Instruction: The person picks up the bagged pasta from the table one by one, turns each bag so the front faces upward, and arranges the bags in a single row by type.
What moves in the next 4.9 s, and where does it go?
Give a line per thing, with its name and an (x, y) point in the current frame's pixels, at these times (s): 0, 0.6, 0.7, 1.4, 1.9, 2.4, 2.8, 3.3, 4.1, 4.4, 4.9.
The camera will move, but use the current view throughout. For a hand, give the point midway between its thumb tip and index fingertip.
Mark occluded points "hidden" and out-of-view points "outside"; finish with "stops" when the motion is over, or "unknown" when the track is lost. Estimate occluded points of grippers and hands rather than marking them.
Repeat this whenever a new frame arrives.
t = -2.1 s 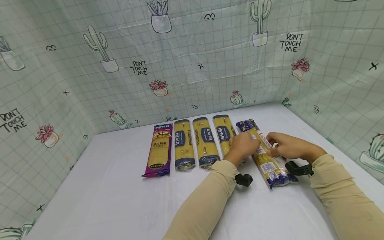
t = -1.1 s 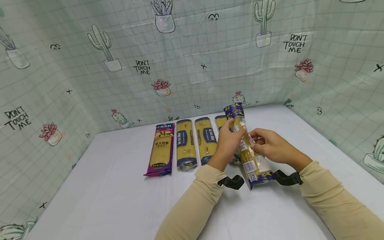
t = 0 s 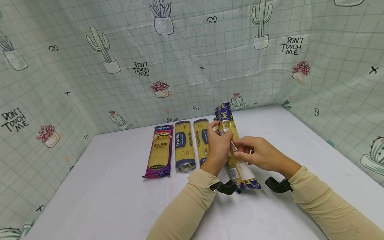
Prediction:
yellow spaghetti bag with blue-and-gold patterned ends: (235, 146) (229, 143) (227, 143) (227, 141) (228, 142) (230, 141) (231, 141) (226, 142) (214, 139) (214, 139) (215, 136)
left hand: (226, 127) (219, 124) (218, 123) (221, 119) (224, 118) (226, 121) (227, 124) (222, 126) (208, 123) stops
right hand: (233, 148) (236, 143) (236, 144) (231, 150) (230, 151) (232, 148) (234, 148) (234, 149) (227, 148) (227, 149) (225, 151)

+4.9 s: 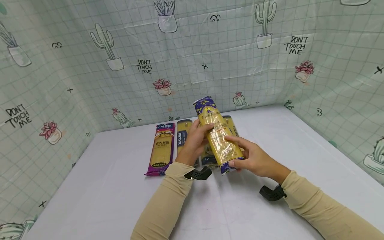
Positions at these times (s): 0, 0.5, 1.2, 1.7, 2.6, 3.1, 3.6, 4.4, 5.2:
yellow spaghetti bag with blue-and-gold patterned ends: (218, 135) (221, 132) (226, 129) (231, 127) (240, 125) (247, 128) (252, 130) (254, 131) (255, 133)
left hand: (212, 120) (213, 123) (220, 120) (226, 120) (232, 119) (236, 116) (245, 116) (241, 119) unknown
right hand: (228, 150) (228, 149) (235, 144) (240, 142) (251, 136) (257, 136) (262, 137) (265, 138) (265, 140)

